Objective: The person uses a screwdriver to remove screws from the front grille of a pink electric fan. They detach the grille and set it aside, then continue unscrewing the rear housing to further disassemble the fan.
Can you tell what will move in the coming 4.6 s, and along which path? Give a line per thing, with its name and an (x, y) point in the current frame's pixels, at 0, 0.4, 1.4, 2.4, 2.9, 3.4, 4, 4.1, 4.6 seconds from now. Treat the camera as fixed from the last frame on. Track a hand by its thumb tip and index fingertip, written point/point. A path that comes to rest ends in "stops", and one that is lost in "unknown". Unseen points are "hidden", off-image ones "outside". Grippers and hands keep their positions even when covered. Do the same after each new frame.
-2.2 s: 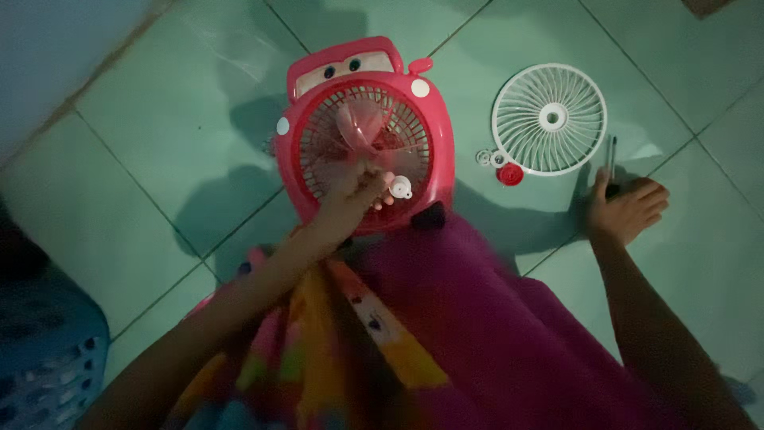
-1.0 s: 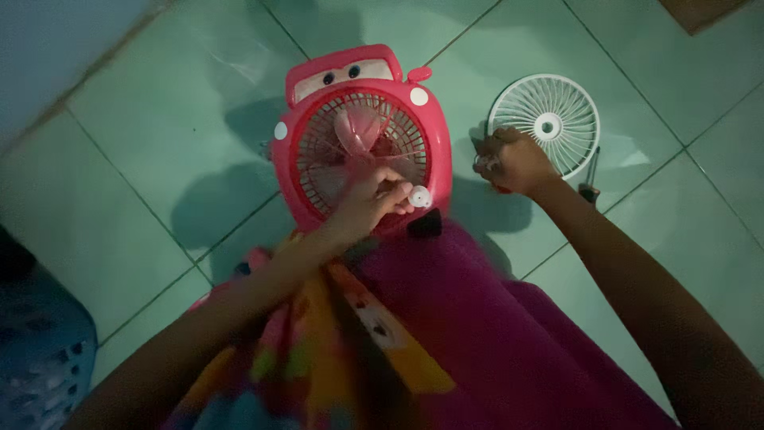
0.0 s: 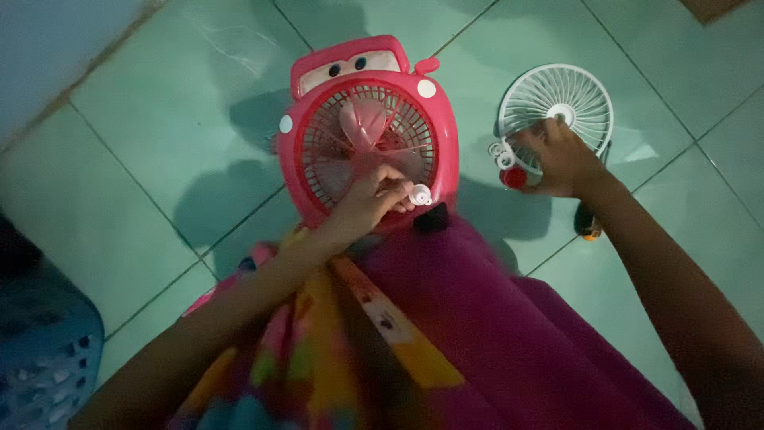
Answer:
small white plastic cap: (420, 195) (418, 195) (430, 190) (427, 199) (438, 193) (554, 182) (534, 184) stops
left hand: (405, 185)/(407, 186) (403, 186)/(405, 189) (415, 187)/(410, 186) (416, 187)/(411, 179) (423, 187)/(418, 181) (387, 172)/(376, 166) (381, 172)/(374, 168) (380, 167)/(373, 166) (340, 143)/(330, 142)
right hand: (521, 197)/(516, 139) (518, 195)/(493, 139) (436, 216)/(431, 178) (425, 213)/(422, 195) (439, 211)/(441, 191) (557, 192)/(568, 176) (533, 196)/(544, 179) (531, 199)/(543, 177) (526, 189)/(541, 168)

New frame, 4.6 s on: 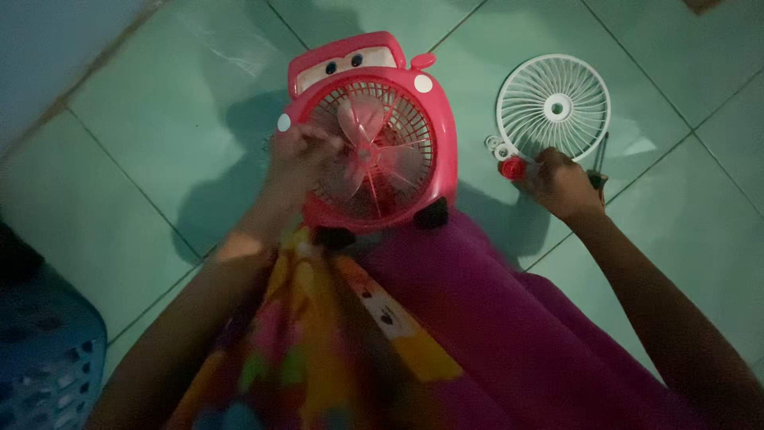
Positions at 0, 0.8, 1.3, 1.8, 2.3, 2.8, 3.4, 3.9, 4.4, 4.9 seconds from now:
pink car-shaped electric fan: (365, 136) (360, 141) (359, 143) (359, 108) (371, 33) (372, 44) (361, 144) (363, 122) stops
left hand: (338, 141)/(328, 140) (303, 129)/(292, 127) (299, 122)/(303, 121) (300, 94)/(293, 76) (309, 47)/outside (309, 94)/(290, 44) (297, 186)/(299, 157) (297, 152)/(305, 144) (312, 171)/(306, 174) (339, 164)/(317, 177)
right hand: (525, 182)/(539, 160) (433, 90)/(434, 90) (417, 101)/(425, 89) (436, 92)/(442, 54) (445, 59)/(461, 15) (444, 104)/(465, 62) (441, 189)/(433, 159) (447, 167)/(443, 152) (592, 145)/(588, 183) (582, 198)/(607, 203)

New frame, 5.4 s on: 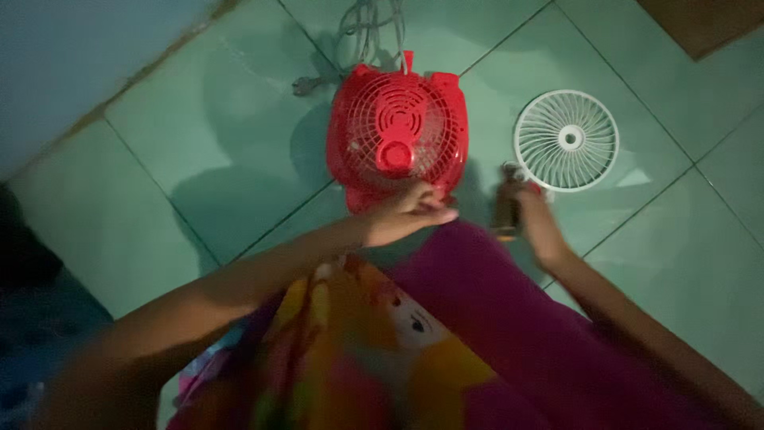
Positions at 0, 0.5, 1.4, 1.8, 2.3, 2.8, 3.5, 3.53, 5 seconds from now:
black and orange screwdriver: (507, 205) (389, 177) (392, 168) (409, 158) (441, 152) (475, 144) (476, 182) (474, 183) (454, 195)
left hand: (445, 215)/(439, 197) (407, 175)/(408, 186) (400, 169)/(402, 177) (417, 165)/(416, 157) (441, 164)/(439, 154) (450, 169)/(458, 166) (384, 169)/(388, 159) (386, 170)/(389, 157) (411, 182)/(409, 117)
right hand: (519, 187)/(499, 193) (475, 178)/(467, 162) (461, 184)/(446, 168) (447, 189)/(432, 173) (473, 168)/(468, 187) (488, 152)/(480, 151) (507, 186)/(511, 167) (504, 187)/(509, 167) (478, 206)/(478, 182)

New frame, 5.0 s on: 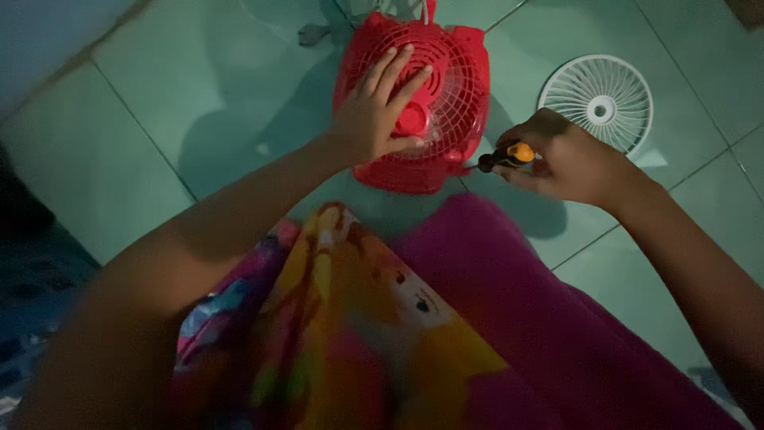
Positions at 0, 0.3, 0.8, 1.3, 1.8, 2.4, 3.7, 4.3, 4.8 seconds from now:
black and orange screwdriver: (499, 159) (499, 159) (490, 160) (481, 162) (479, 160) (479, 162) (489, 158) (488, 162) (481, 164)
right hand: (498, 178)/(501, 151) (502, 177)/(500, 149) (487, 171)/(491, 143) (485, 179)/(478, 155) (477, 160)/(499, 133) (481, 161)/(492, 127) (479, 172)/(496, 131) (484, 151)/(511, 131) (481, 162)/(498, 124)

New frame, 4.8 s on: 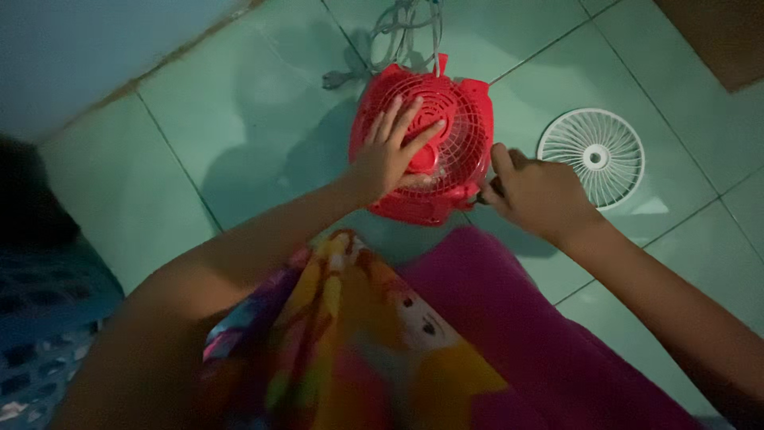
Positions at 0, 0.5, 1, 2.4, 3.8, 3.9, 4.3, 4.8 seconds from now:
left hand: (432, 186)/(444, 123) (437, 188)/(434, 108) (428, 187)/(428, 116) (432, 184)/(438, 115) (432, 184)/(439, 124) stops
right hand: (485, 195)/(501, 162) (489, 215)/(495, 175) (492, 180)/(522, 167) (486, 201)/(499, 167) (494, 199)/(520, 182) (493, 208)/(512, 178) (489, 209)/(503, 185) (492, 203)/(517, 173)

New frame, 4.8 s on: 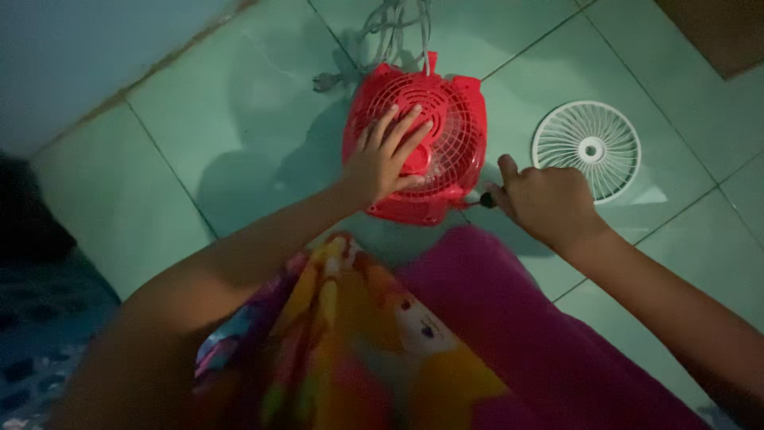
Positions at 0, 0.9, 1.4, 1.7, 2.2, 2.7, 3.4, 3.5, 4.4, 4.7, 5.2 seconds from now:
right hand: (487, 202)/(511, 171) (481, 207)/(512, 192) (483, 207)/(502, 181) (489, 215)/(494, 176) (471, 200)/(487, 169) (486, 205)/(503, 168) (483, 202)/(495, 174) (482, 205)/(490, 171) (482, 201)/(504, 180) stops

